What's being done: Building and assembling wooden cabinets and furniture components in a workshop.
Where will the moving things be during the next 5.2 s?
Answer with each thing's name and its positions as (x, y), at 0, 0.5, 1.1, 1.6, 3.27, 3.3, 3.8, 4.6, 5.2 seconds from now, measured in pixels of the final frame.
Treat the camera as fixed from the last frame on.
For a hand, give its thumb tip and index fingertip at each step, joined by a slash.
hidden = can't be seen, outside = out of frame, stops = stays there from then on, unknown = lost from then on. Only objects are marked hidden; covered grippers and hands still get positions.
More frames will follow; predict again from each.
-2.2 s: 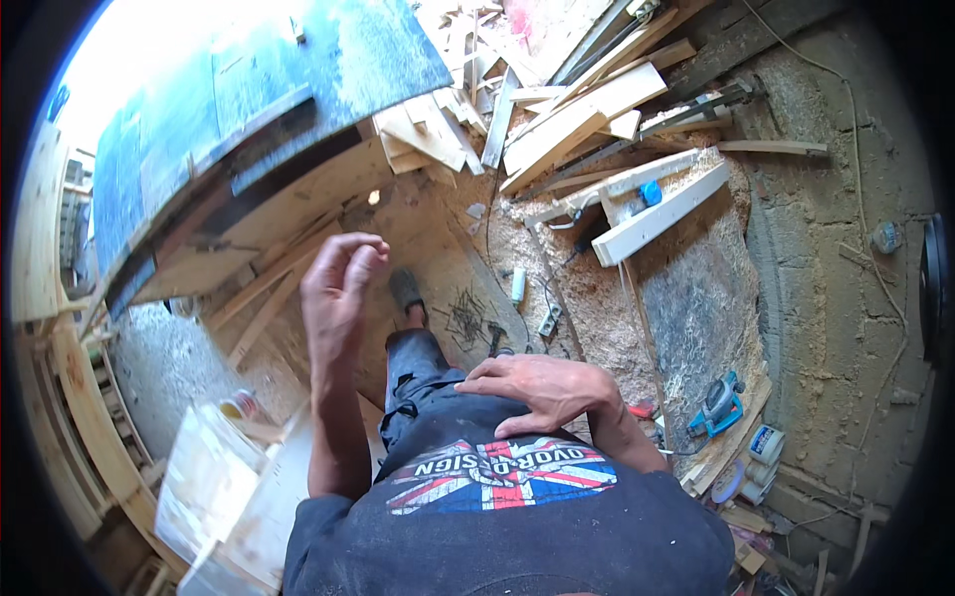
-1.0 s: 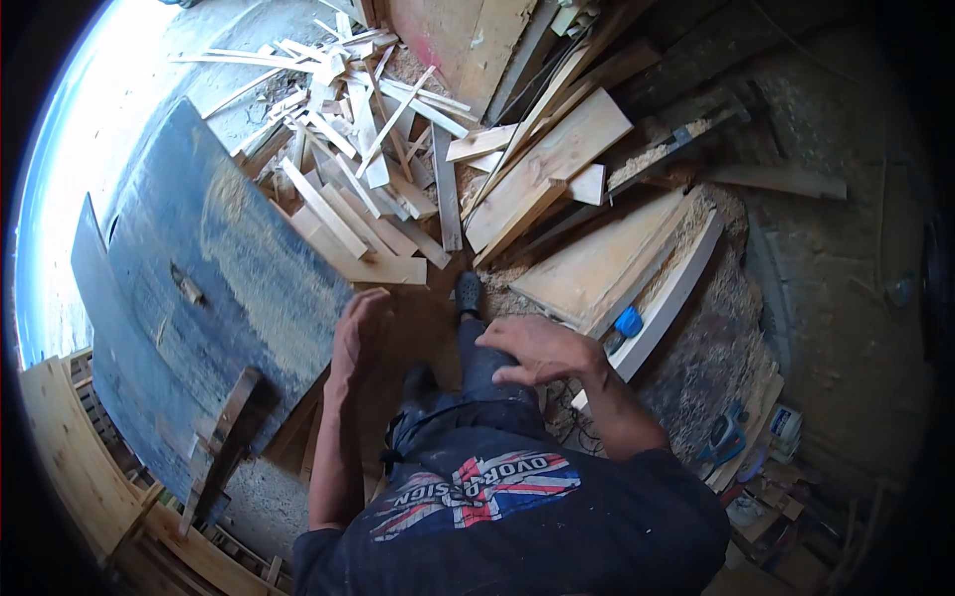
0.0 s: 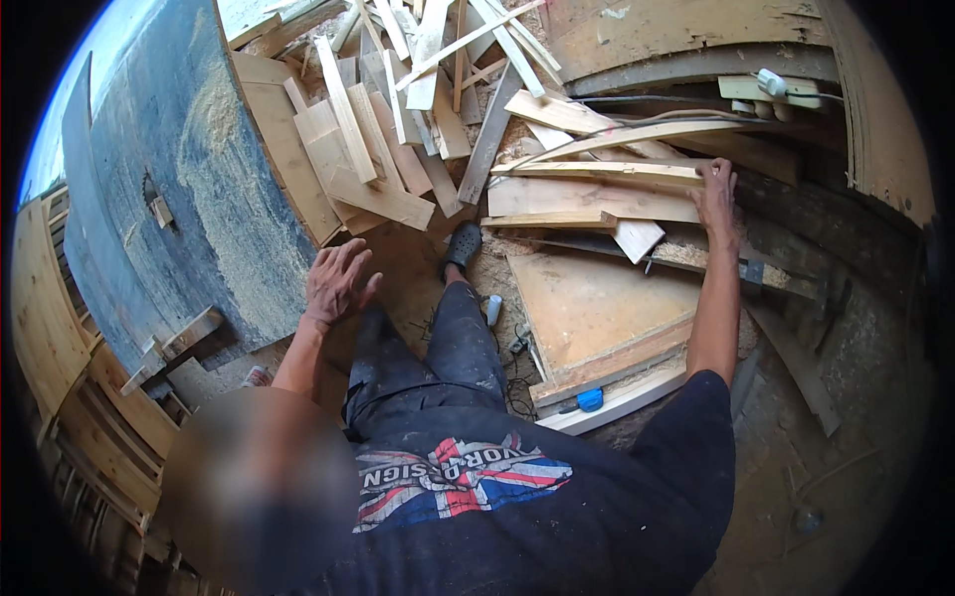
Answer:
long wooden strip: (604, 171) (612, 229) (509, 419) (404, 334) (441, 403) (452, 407) (553, 516) (554, 512) (505, 524)
black pincers with red-banded handles: hidden hidden hidden hidden hidden hidden hidden (597, 508) (590, 526)
left hand: (376, 276)/(368, 251) (379, 264)/(374, 249) (404, 254)/(450, 250) (269, 288)/(315, 275) (452, 487)/(468, 449) (462, 485)/(478, 450) (563, 558)/(575, 538) (566, 552)/(575, 539) (500, 566)/(512, 556)
right hand: (700, 195)/(701, 170) (705, 285)/(704, 257) (608, 558)/(620, 565) (525, 477)/(537, 487) (443, 483)/(453, 476) (444, 485)/(453, 478) (499, 533)/(506, 532) (588, 510)/(595, 510) (591, 512)/(594, 506)

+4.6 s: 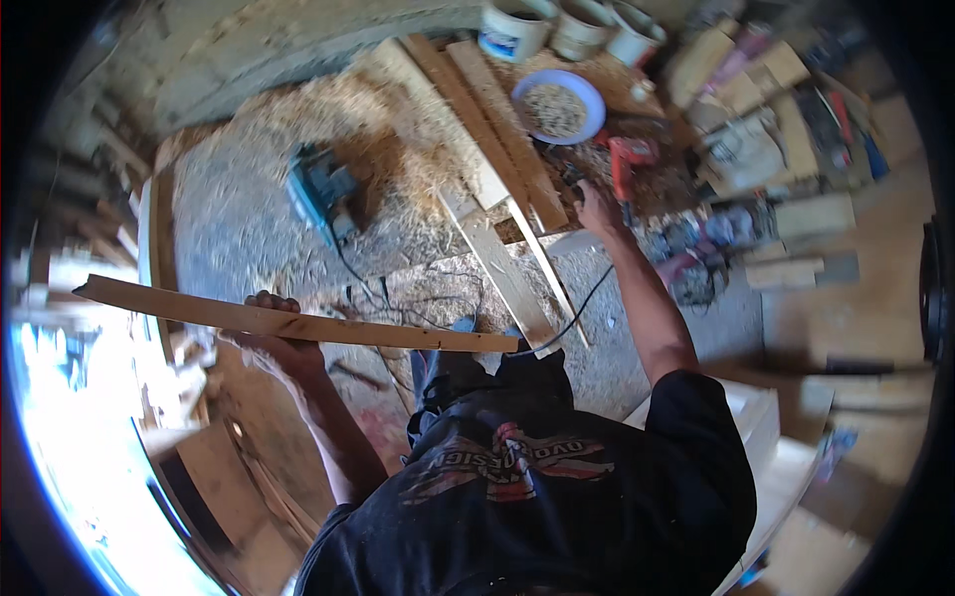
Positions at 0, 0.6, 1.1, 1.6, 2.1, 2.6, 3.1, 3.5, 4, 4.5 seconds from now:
long wooden strip: (295, 326) (317, 450) (265, 510) (259, 537) (256, 533) (255, 536) stops
black pincers with red-banded handles: (573, 182) (512, 204) (416, 245) (225, 511) (227, 530) (231, 519) (217, 526) (217, 543) (231, 528) (222, 534)
left hand: (217, 332)/(255, 298) (265, 481)/(273, 446) (244, 534)/(255, 497) (236, 559)/(243, 518) (227, 555)/(240, 507) (231, 560)/(244, 511) (234, 564)/(245, 511) stops
right hand: (578, 202)/(581, 186) (601, 193)/(589, 189) (489, 258)/(434, 242) (219, 492)/(208, 517) (228, 523)/(212, 536) (232, 516)/(218, 518) (193, 527)/(185, 528) (205, 550)/(192, 551) (234, 529)/(219, 530) (207, 542)/(195, 544)

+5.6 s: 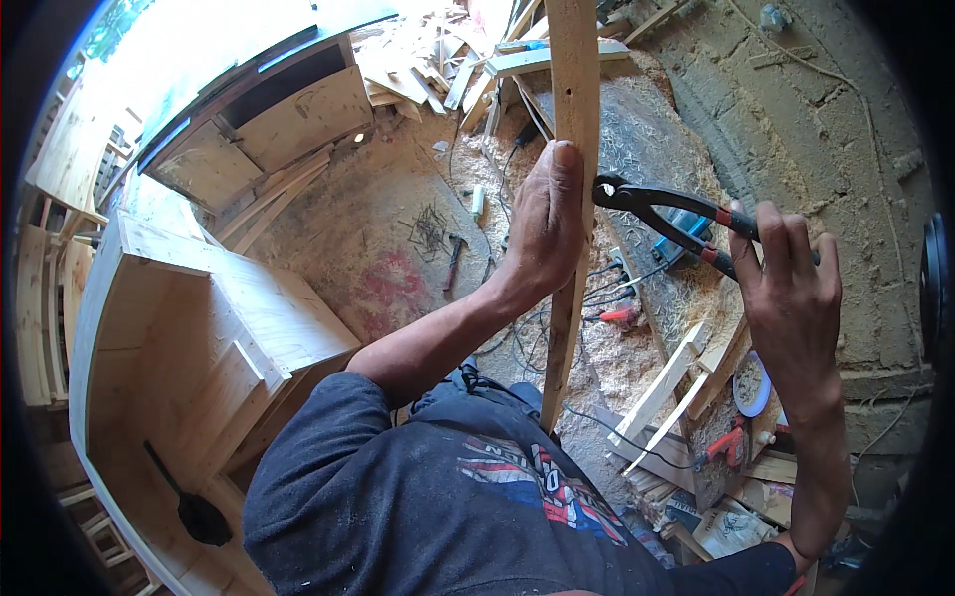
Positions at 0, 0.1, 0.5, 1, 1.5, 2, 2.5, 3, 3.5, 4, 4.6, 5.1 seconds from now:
long wooden strip: (579, 201) (584, 200) (644, 185) (662, 197) (649, 217) (630, 205) (552, 191) (526, 236) (508, 268) (473, 315) (456, 422) (455, 506)
black pincers with red-banded handles: (694, 221) (699, 224) (746, 235) (763, 250) (760, 250) (733, 263) (765, 262) (693, 331) (705, 377) (730, 417) hidden hidden
left hand: (562, 148)/(579, 191) (572, 153)/(585, 192) (645, 174)/(640, 205) (657, 197)/(659, 210) (614, 184)/(656, 214) (610, 167)/(629, 211) (490, 130)/(575, 179) (497, 134)/(506, 140) (405, 134)/(444, 142) (370, 197)/(407, 200) (435, 419)/(439, 400) (474, 518)/(455, 514)
right hand: (746, 250)/(747, 236) (744, 257)/(750, 249) (801, 261)/(806, 250) (821, 259)/(820, 242) (819, 259)/(805, 229) (782, 301)/(794, 293) (788, 311)/(778, 269) (678, 383)/(675, 353) (691, 420)/(691, 391) (713, 424)/(711, 424) (718, 391)/(725, 387) (532, 478)/(510, 458)

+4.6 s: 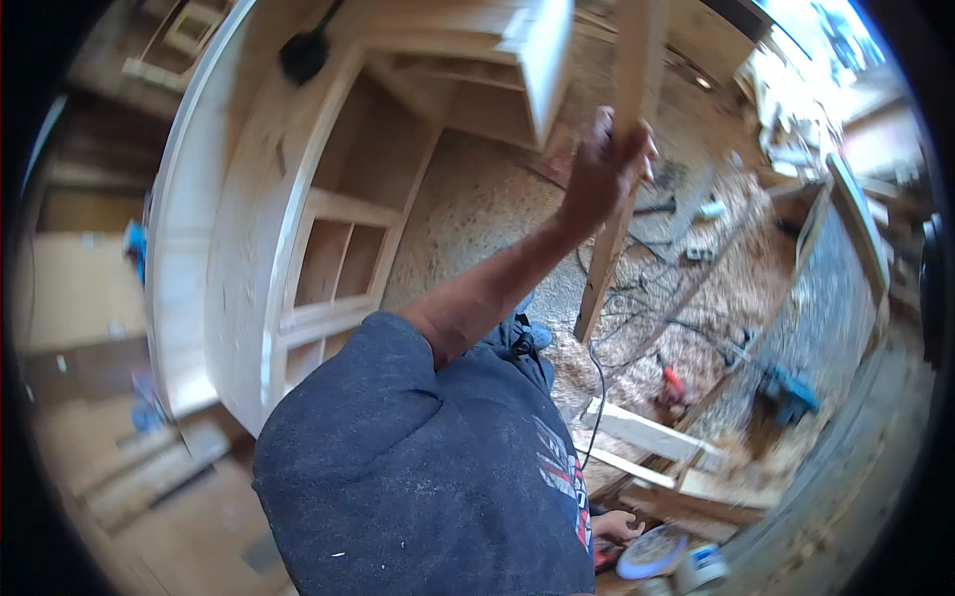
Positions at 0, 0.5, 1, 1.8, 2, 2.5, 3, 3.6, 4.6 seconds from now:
long wooden strip: (627, 164) (493, 233) (434, 299) (458, 325) (450, 327) (465, 322) (478, 333) (469, 331) (590, 320)
left hand: (634, 131)/(638, 142) (470, 268)/(465, 248) (396, 304)/(389, 290) (307, 326)/(305, 327) (310, 324)/(304, 323) (308, 322)/(305, 323) (306, 321)/(307, 324) (305, 322)/(306, 322) (368, 377)/(373, 380)
right hand: (634, 521)/(640, 527) (566, 298)/(583, 261) (416, 312)/(420, 292) (470, 340)/(481, 324) (462, 338)/(473, 324) (475, 340)/(488, 326) (490, 350)/(505, 338) (479, 348)/(494, 335) (662, 327)/(684, 321)

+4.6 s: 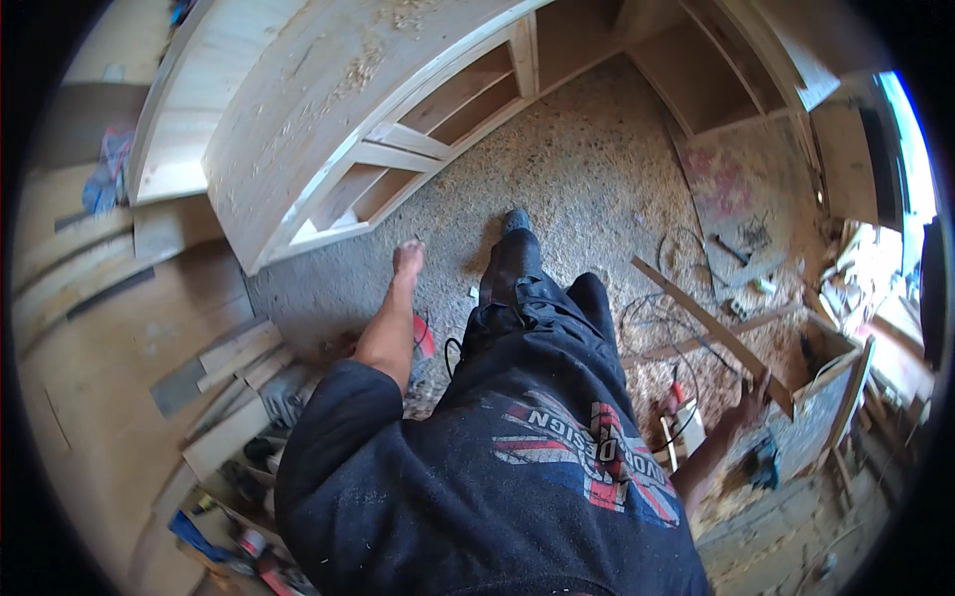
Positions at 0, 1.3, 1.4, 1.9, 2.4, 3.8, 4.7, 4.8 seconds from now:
long wooden strip: (716, 331) hidden hidden (695, 365) (700, 372) stops
wooden cabinet door frame: (455, 92) (455, 92) (455, 92) (455, 92) (455, 92) (516, 108) (848, 245) (827, 212)
left hand: (421, 241)/(421, 245) (495, 329)/(489, 327) (491, 332)/(485, 330) (476, 326)/(469, 324) (482, 268)/(479, 264) (477, 114)/(480, 101) unknown
right hand: (758, 372)/(765, 375) (709, 405)/(721, 389) (709, 407)/(720, 388) (716, 386)/(719, 392) (743, 385)/(731, 386) (664, 295)/(687, 279) (760, 235)/(772, 236) (789, 244)/(796, 242)

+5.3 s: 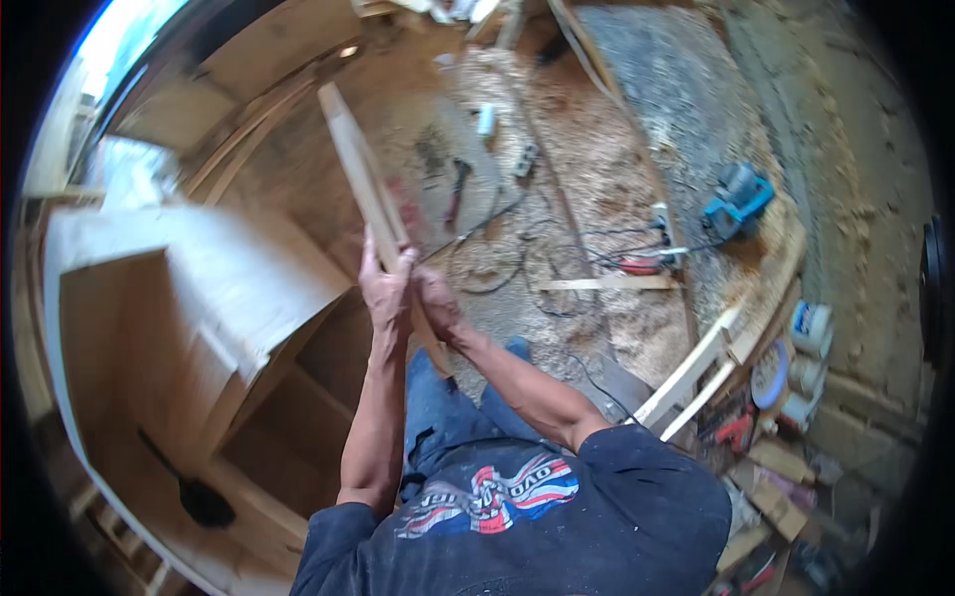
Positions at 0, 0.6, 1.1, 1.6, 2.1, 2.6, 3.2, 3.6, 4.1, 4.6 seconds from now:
wooden cabinet door frame: (382, 223) (382, 239) (398, 245) (406, 247) (397, 240) (378, 221) (411, 263) (405, 252) (389, 233) hidden
blue electric planer: (737, 204) (753, 201) (675, 260) (489, 337) (463, 316) (423, 285) (499, 327) (479, 318) (448, 287) (404, 257)
left hand: (406, 244)/(387, 222) (392, 243)/(388, 238) (408, 267)/(442, 272) (426, 266)/(433, 261) (415, 268)/(442, 275) (422, 271)/(449, 281) (409, 272)/(439, 279) stops
right hand: (408, 263)/(392, 268) (767, 181)/(765, 186) (708, 278)/(695, 272) (501, 380)/(508, 365) (470, 355)/(477, 336) (427, 317)/(430, 294) (503, 373)/(512, 358) (484, 360)/(495, 346) (454, 325)/(463, 307) (398, 262)/(406, 253)

